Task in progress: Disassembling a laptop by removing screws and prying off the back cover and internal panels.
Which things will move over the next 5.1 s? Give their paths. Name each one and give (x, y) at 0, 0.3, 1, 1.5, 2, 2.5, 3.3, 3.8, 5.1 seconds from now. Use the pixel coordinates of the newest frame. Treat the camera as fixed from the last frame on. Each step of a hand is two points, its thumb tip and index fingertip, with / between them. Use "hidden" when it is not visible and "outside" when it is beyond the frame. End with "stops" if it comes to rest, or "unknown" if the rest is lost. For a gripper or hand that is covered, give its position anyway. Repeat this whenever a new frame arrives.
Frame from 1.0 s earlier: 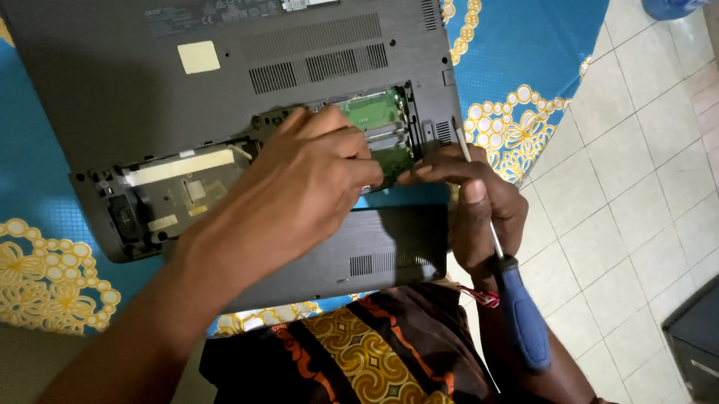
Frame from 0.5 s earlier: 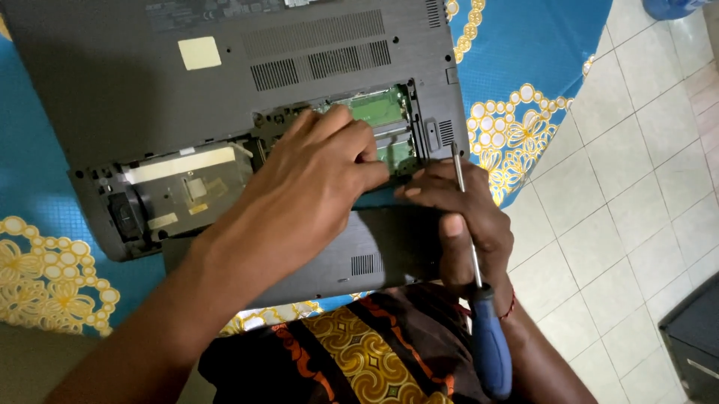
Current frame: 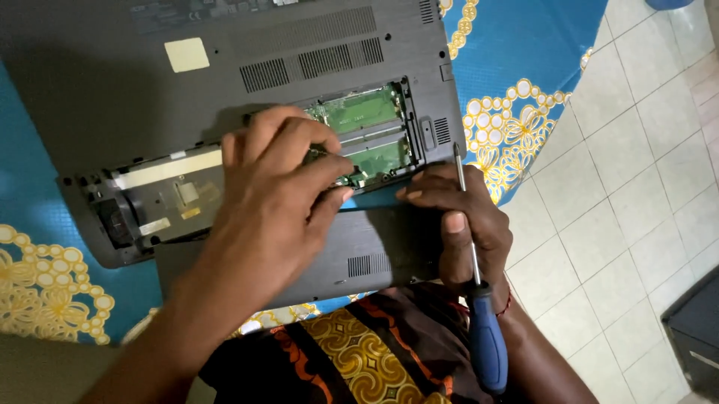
blue-handled screwdriver: (477, 283) (482, 288) (483, 300) (459, 302) (454, 301) (457, 303) (456, 306) (453, 305) (460, 307)
left hand: (346, 192)/(346, 182) (357, 188)/(360, 190) (345, 188)/(366, 170) (336, 193)/(368, 177) (352, 195)/(369, 187) (347, 194)/(368, 191) (356, 203)/(367, 203) (348, 192)/(364, 193) (338, 189)/(361, 198)
right hand: (448, 212)/(411, 206) (462, 223)/(414, 194) (435, 228)/(399, 204) (391, 236)/(399, 230) (385, 239)/(393, 234) (389, 240)/(395, 236) (388, 242)/(393, 242) (388, 243)/(392, 240) (393, 240)/(399, 239)

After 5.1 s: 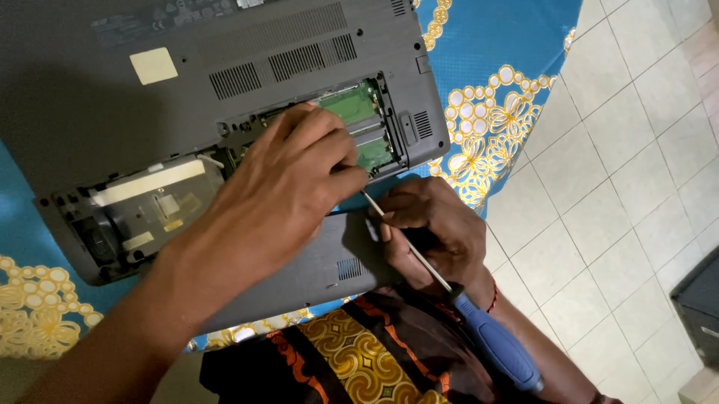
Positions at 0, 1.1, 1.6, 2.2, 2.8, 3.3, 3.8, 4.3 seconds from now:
left hand: (325, 180)/(349, 188) (326, 184)/(368, 172) (314, 181)/(360, 166) (335, 188)/(335, 184) (343, 191)/(349, 177) (340, 197)/(349, 180) (336, 193)/(348, 172) (333, 196)/(347, 173)

